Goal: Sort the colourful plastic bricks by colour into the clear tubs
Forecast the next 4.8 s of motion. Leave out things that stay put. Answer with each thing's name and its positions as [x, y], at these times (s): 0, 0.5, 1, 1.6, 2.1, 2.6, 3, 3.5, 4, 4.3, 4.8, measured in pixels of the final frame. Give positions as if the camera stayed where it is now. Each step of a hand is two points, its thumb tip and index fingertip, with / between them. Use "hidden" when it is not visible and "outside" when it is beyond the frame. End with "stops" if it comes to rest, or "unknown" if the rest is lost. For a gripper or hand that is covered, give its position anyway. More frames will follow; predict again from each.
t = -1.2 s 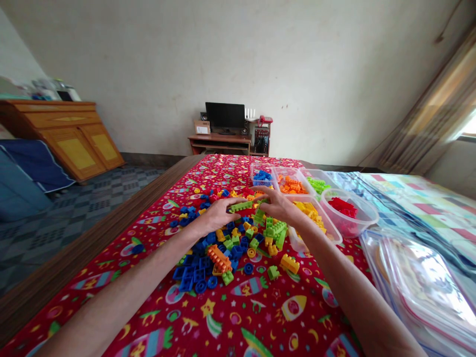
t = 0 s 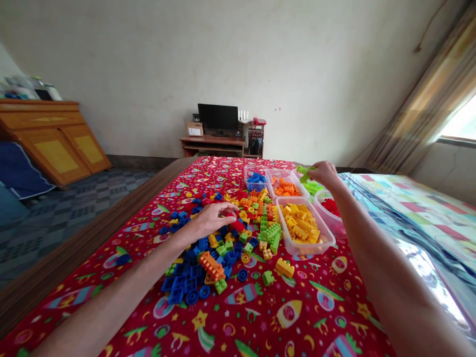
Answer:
handful of green bricks: [306, 176] [314, 183] hidden hidden hidden hidden hidden hidden hidden hidden hidden
handful of green bricks: hidden hidden hidden hidden hidden hidden [217, 213] [230, 238] [226, 228] [224, 223] [234, 221]
left hand: [239, 220]/[239, 212] [237, 218]/[238, 214] [239, 218]/[237, 207] [228, 212]/[230, 208] [221, 220]/[224, 220] [221, 216]/[227, 206] [221, 213]/[227, 216] [228, 249]/[230, 247] [225, 231]/[230, 235] [222, 228]/[233, 228] [231, 223]/[239, 216]
right hand: [309, 174]/[309, 175] [317, 173]/[316, 174] [257, 197]/[250, 194] [255, 214]/[253, 209] [252, 221]/[246, 210] [240, 224]/[227, 221] [244, 230]/[235, 227] [244, 229]/[237, 227] [249, 226]/[247, 226] [247, 244]/[239, 239] [241, 227]/[238, 222]

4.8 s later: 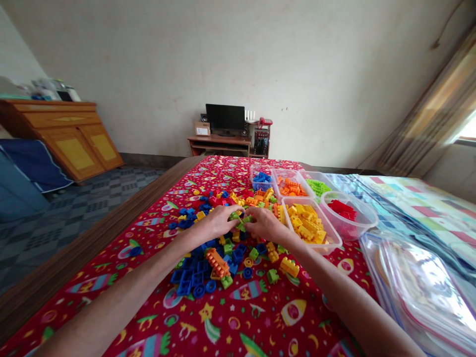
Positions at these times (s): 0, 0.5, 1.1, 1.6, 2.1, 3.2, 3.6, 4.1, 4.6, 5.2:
handful of green bricks: [239, 218] [242, 214] [259, 204] [314, 169] [323, 169] hidden hidden hidden hidden hidden
small blue brick: hidden hidden hidden hidden hidden hidden [231, 217] [251, 202] [262, 200] hidden
left hand: [237, 220]/[245, 214] [240, 215]/[243, 198] [245, 206]/[242, 193] [215, 203]/[221, 200] [217, 206]/[224, 204] [217, 211]/[226, 202] [214, 210]/[222, 203] [222, 210]/[234, 206] [230, 215]/[234, 208] [225, 210]/[229, 208]
right hand: [247, 225]/[244, 220] [236, 228]/[236, 211] [253, 212]/[251, 206] [308, 177]/[307, 172] [315, 175]/[318, 167] [205, 299]/[188, 273] [238, 234]/[228, 232] [250, 209]/[250, 210] [260, 204]/[259, 206] [246, 226]/[238, 225]

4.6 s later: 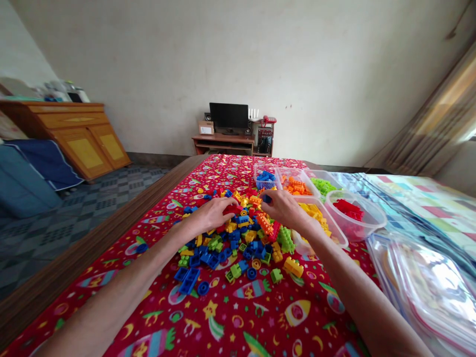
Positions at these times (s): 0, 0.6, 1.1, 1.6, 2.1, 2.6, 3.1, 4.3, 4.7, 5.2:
small green brick: hidden hidden hidden hidden [252, 211] [253, 211] hidden [264, 207] [285, 184] hidden
left hand: [234, 213]/[238, 207] [228, 209]/[233, 207] [232, 209]/[235, 206] [227, 209]/[234, 201] [230, 211]/[237, 204] [229, 212]/[237, 204] [234, 210]/[240, 207] [234, 234]/[246, 228] stops
right hand: [264, 203]/[262, 205] [249, 225]/[242, 224] [249, 227]/[246, 229] [254, 234]/[251, 230] [256, 213]/[242, 211] [254, 207]/[244, 206] [273, 183]/[277, 188] [258, 197]/[254, 203] [281, 191]/[275, 185] [308, 170]/[307, 166]

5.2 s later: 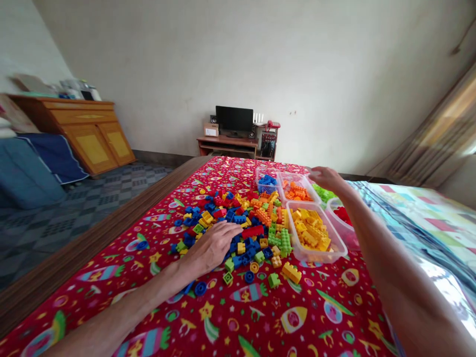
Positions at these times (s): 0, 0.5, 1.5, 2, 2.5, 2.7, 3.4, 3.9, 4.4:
handful of blue bricks: hidden hidden hidden hidden hidden hidden [230, 215] [242, 211] [247, 218]
left hand: [231, 238]/[246, 232] [220, 221]/[231, 212] [232, 211]/[233, 214] [220, 210]/[233, 205] [228, 221]/[237, 217] [230, 223]/[235, 216] [231, 223]/[237, 211] [241, 220]/[244, 203] [243, 221]/[244, 192]
right hand: [309, 176]/[309, 172] [248, 236]/[242, 229] [261, 223]/[254, 220] [256, 230]/[243, 225] [261, 228]/[249, 227] [259, 223]/[253, 220] [261, 234]/[251, 228] [256, 221]/[248, 209] [244, 210]/[245, 211]

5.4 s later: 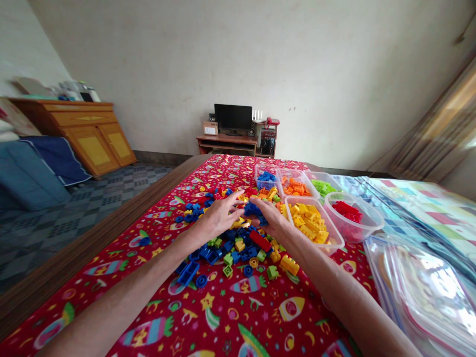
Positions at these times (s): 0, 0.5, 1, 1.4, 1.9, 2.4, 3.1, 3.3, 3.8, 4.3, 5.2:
handful of blue bricks: [252, 209] [273, 166] hidden hidden hidden hidden hidden hidden hidden hidden hidden
handful of blue bricks: hidden hidden hidden hidden hidden [242, 223] [243, 228] [241, 219] [243, 212] [242, 218] [246, 220]
left hand: [243, 211]/[245, 190] [238, 210]/[246, 206] [231, 216]/[237, 217] [231, 243]/[238, 235] [231, 237]/[233, 237] [239, 226]/[243, 219] [236, 231]/[241, 227] [232, 221]/[239, 219] [243, 213]/[247, 209] [239, 202]/[245, 200] [239, 197]/[251, 200]
right hand: [248, 198]/[250, 205] [269, 159]/[270, 168] [252, 192]/[252, 199] [247, 248]/[240, 239] [253, 235]/[246, 232] [252, 223]/[250, 221] [256, 233]/[248, 231] [256, 227]/[250, 226] [246, 208]/[248, 210] [240, 206]/[239, 213] [239, 212]/[242, 211]

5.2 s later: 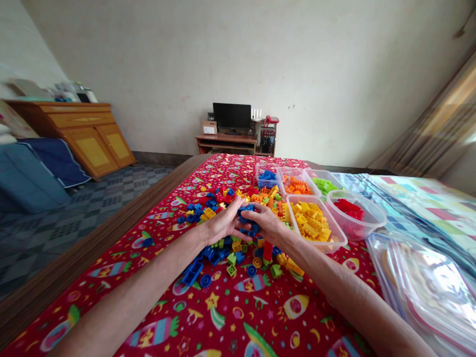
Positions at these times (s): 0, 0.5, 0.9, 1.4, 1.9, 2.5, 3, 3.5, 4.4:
handful of blue bricks: [248, 219] [267, 183] [266, 174] hidden hidden hidden hidden hidden hidden
handful of blue bricks: hidden hidden hidden hidden hidden [249, 233] [254, 236] [249, 233] [250, 216]
left hand: [241, 196]/[253, 200] [231, 186]/[237, 185] [229, 188]/[234, 184] [242, 213]/[248, 213] [243, 230]/[246, 231] [247, 236]/[253, 230] unknown
right hand: [242, 212]/[244, 210] [259, 181]/[265, 181] unknown

